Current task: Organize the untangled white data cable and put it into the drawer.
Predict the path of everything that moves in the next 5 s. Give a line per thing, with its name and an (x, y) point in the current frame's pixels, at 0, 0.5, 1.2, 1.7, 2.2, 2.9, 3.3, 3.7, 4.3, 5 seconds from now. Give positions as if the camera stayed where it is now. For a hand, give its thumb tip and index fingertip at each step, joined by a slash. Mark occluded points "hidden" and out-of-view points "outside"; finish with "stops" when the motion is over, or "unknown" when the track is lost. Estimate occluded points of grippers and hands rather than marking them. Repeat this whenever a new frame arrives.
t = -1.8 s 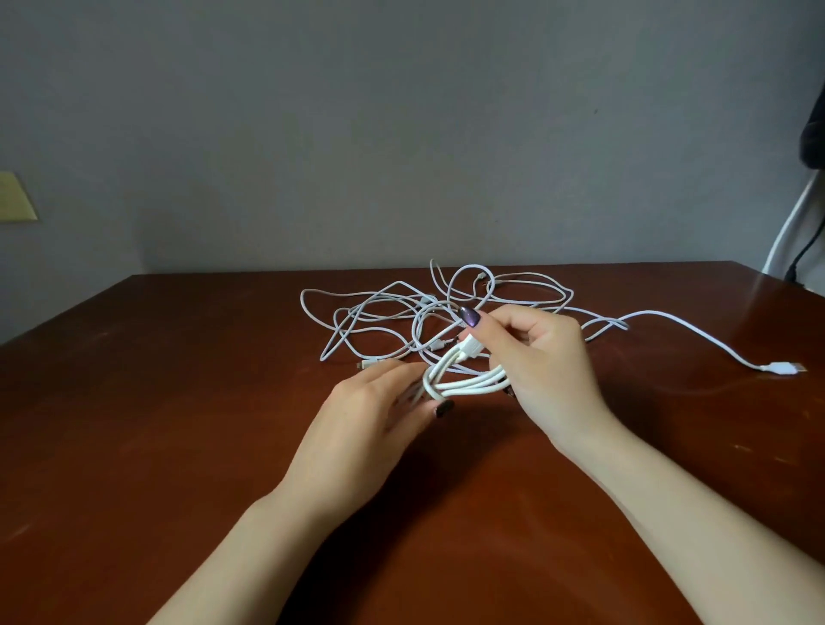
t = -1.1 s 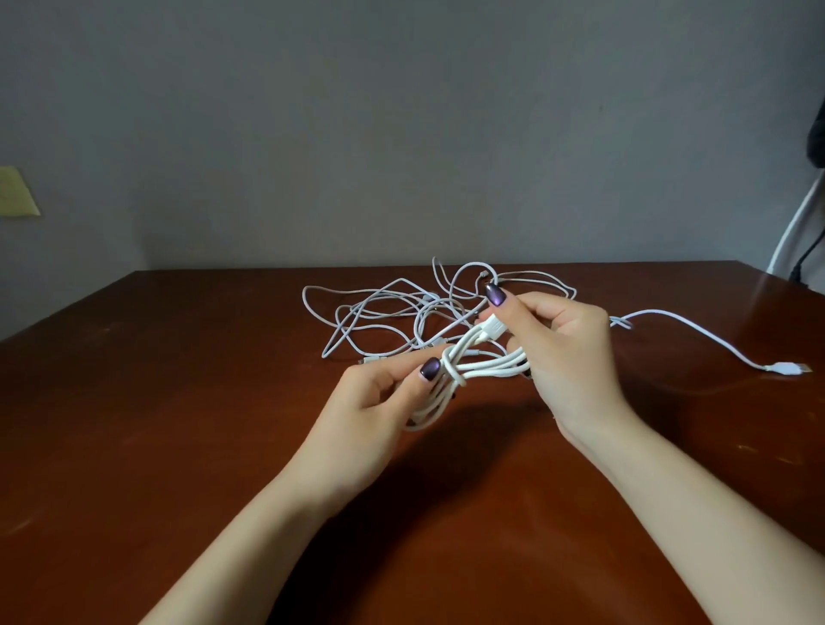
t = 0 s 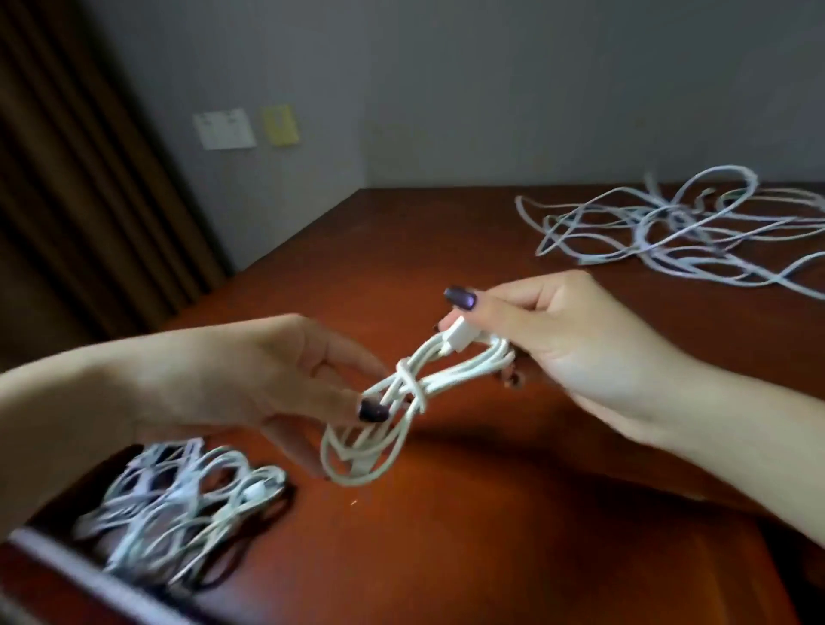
bundled white data cable: (412, 387) (261, 509) (271, 545) (270, 538) (270, 538) hidden hidden hidden hidden hidden
long white data cable: (670, 232) (670, 232) (670, 232) (670, 232) (670, 232) (670, 232) (662, 211) (765, 242) (680, 230) (638, 243)
left hand: (385, 415)/(417, 396) (204, 533)/(241, 508) (236, 532)/(249, 518) (223, 508)/(247, 497) (447, 308)/(451, 310) (564, 249)/(546, 231) (718, 221)/(701, 235) (791, 266)/(799, 259) (659, 229)/(681, 196) (664, 241)/(659, 246)
right hand: (454, 292)/(440, 335) (307, 457)/(298, 482) (300, 468)/(295, 474) unknown

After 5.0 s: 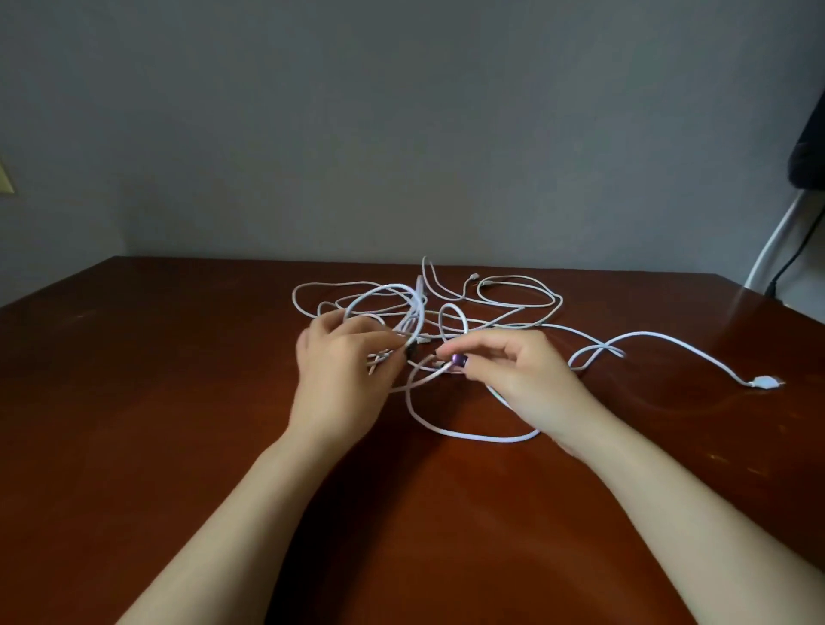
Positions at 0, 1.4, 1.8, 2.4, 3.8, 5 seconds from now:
long white data cable: (410, 329) (390, 334) (364, 317) (408, 352) (489, 351) (427, 348)
white USB cable with wide plug: (586, 358) (586, 358) (472, 371) (562, 392) stops
left hand: (405, 347)/(406, 348) (413, 389)/(419, 375) (372, 373)/(389, 326) (426, 346)/(434, 355) (460, 388)/(439, 394) (424, 368)/(457, 343)
right hand: (461, 362)/(434, 352) (514, 328)/(503, 302) (479, 365)/(471, 361) (467, 352)/(435, 312) (469, 343)/(467, 314) (493, 339)/(460, 310)

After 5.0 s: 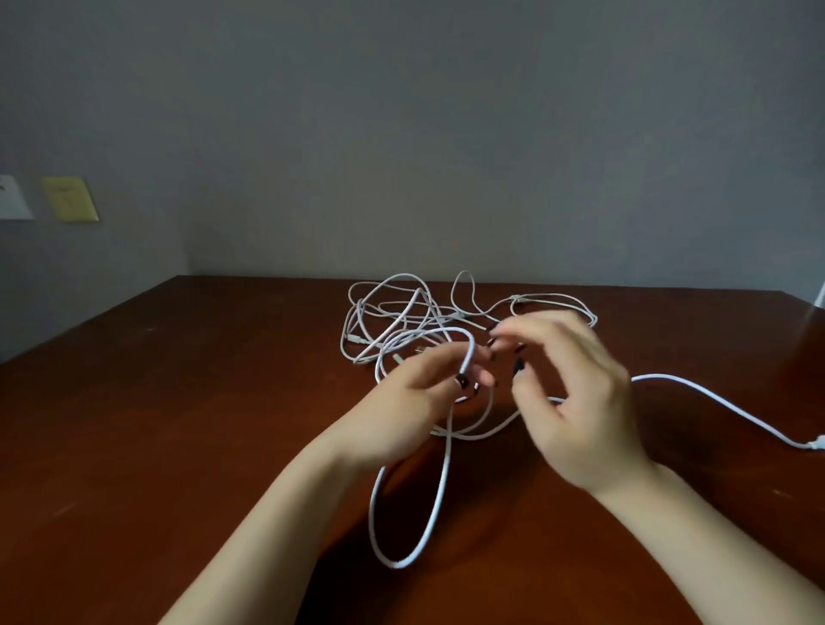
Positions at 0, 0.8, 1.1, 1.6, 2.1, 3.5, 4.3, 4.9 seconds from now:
long white data cable: (462, 367) (518, 415) (531, 412) (531, 149) (530, 18) (434, 93) (320, 56) (316, 177)
thin white cable: (522, 305) (522, 305) (522, 305) (522, 305) (522, 305) (522, 305) (522, 305) (495, 330)
left hand: (458, 386)/(492, 362) (492, 425)/(549, 453) (491, 426)/(544, 455) (480, 152)/(551, 109) (459, 137)/(474, 159) (424, 149)/(427, 176) (415, 108)/(381, 183) (303, 194)/(240, 227)
right hand: (527, 359)/(494, 330) (517, 399)/(502, 372) (513, 368)/(503, 378) (614, 140)/(619, 142) outside outside (395, 355)/(363, 323) (561, 270)/(551, 297)

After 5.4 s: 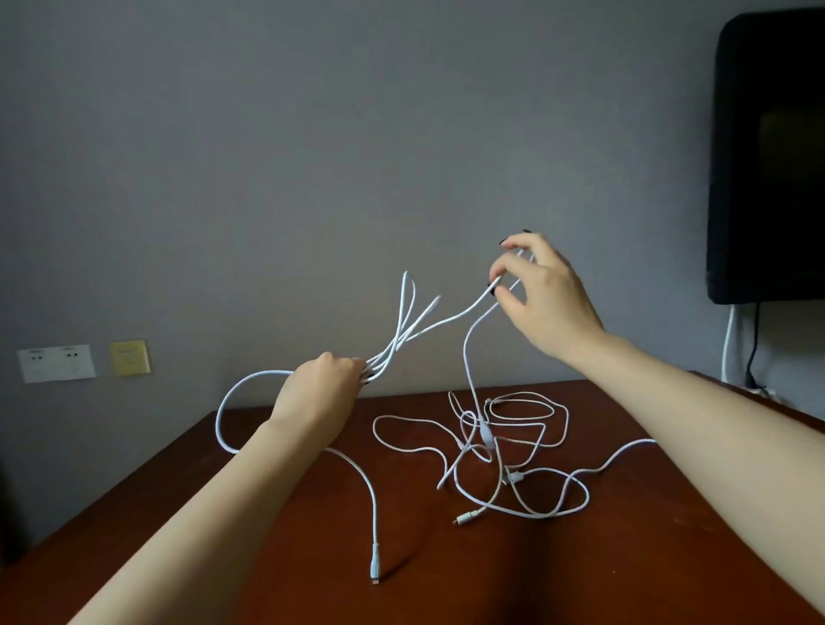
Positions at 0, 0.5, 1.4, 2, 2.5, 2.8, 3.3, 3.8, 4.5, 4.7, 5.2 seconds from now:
long white data cable: (387, 353) (409, 454) (376, 493) (379, 492) (375, 461) (382, 429) (399, 433) (344, 472) (392, 446) stops
left hand: (350, 368)/(347, 377) (356, 461)/(374, 460) (333, 524)/(372, 462) (351, 481)/(361, 466) (327, 422)/(335, 424) (352, 421)/(348, 397) (395, 439)/(380, 458) (329, 405)/(343, 415) (377, 414)/(399, 431) (395, 420)/(411, 426) (378, 407)/(396, 416)
right hand: (501, 286)/(496, 283) (535, 433)/(512, 428) (464, 442)/(442, 417) (401, 511)/(414, 498) (415, 486)/(415, 490) (416, 454)/(414, 453) (424, 425)/(424, 426) (414, 534)/(403, 540) (402, 454)/(399, 453) (397, 479)/(394, 478) (423, 468)/(404, 466)

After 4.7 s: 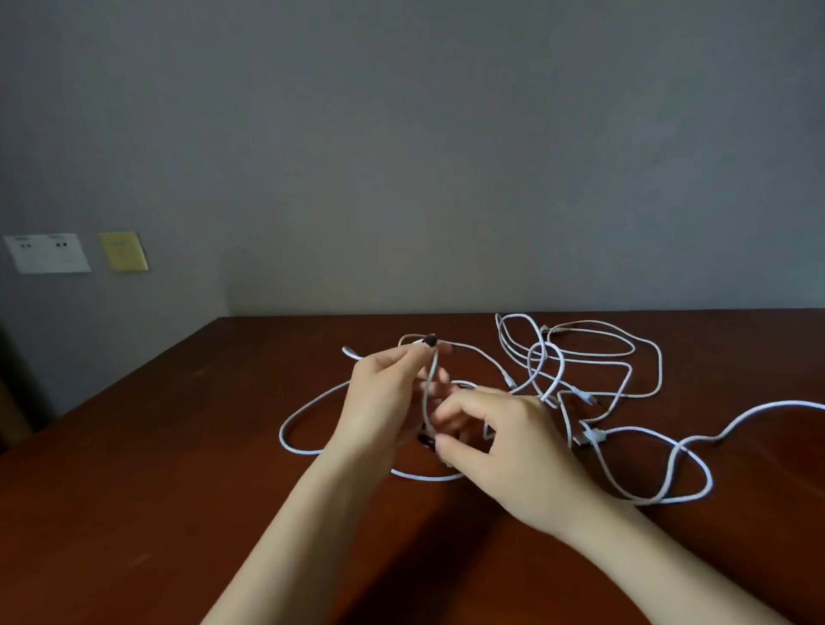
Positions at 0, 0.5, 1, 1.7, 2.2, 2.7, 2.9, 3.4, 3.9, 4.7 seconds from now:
long white data cable: (428, 393) (423, 387) (440, 385) (430, 404) (459, 398) (438, 407) (430, 406) (404, 404) (456, 411) (505, 431)
left hand: (431, 350)/(454, 359) (406, 329)/(432, 344) (393, 334)/(426, 350) (393, 343)/(437, 348) (478, 371)/(466, 345) (418, 353)/(436, 384) (369, 347)/(377, 358) (333, 349)/(345, 354) (453, 456)/(476, 397) (508, 398)/(531, 460)
right hand: (430, 436)/(425, 434) (467, 418)/(439, 414) (494, 378)/(481, 347) (442, 418)/(426, 440) (466, 407)/(455, 419) (460, 453)/(432, 407) (461, 437)/(430, 387) (483, 402)/(461, 407) (488, 407)/(477, 416) (504, 379)/(512, 369)

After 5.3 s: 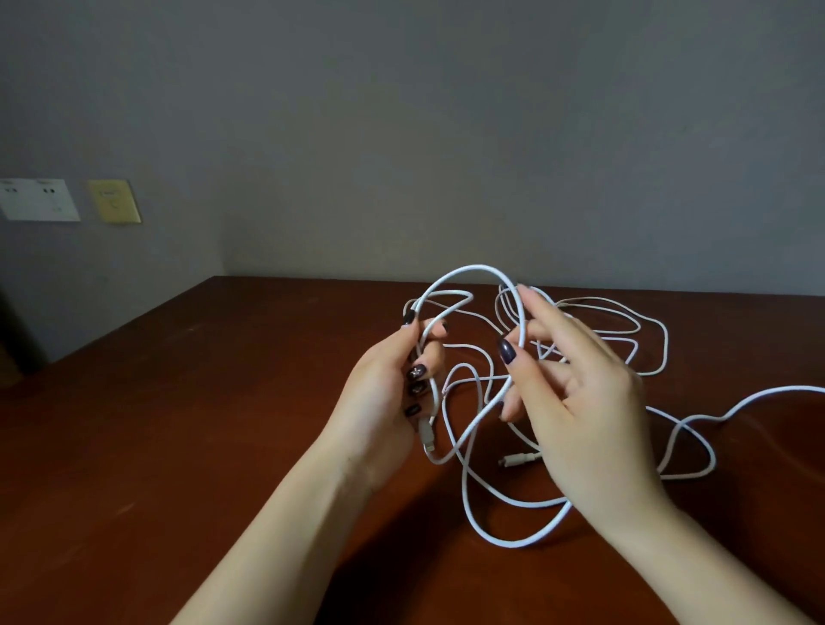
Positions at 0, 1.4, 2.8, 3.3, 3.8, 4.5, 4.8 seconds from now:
long white data cable: (458, 367) (455, 346) (353, 349) (356, 340) (324, 332) (430, 358) (423, 343)
left hand: (419, 320)/(450, 342) (470, 340)/(494, 374) unknown
right hand: (509, 346)/(517, 281) (440, 452)/(459, 320) (422, 441)/(386, 414) (421, 464)/(417, 465) (475, 398)/(488, 431) (508, 358)/(501, 370) (515, 353)/(508, 370)

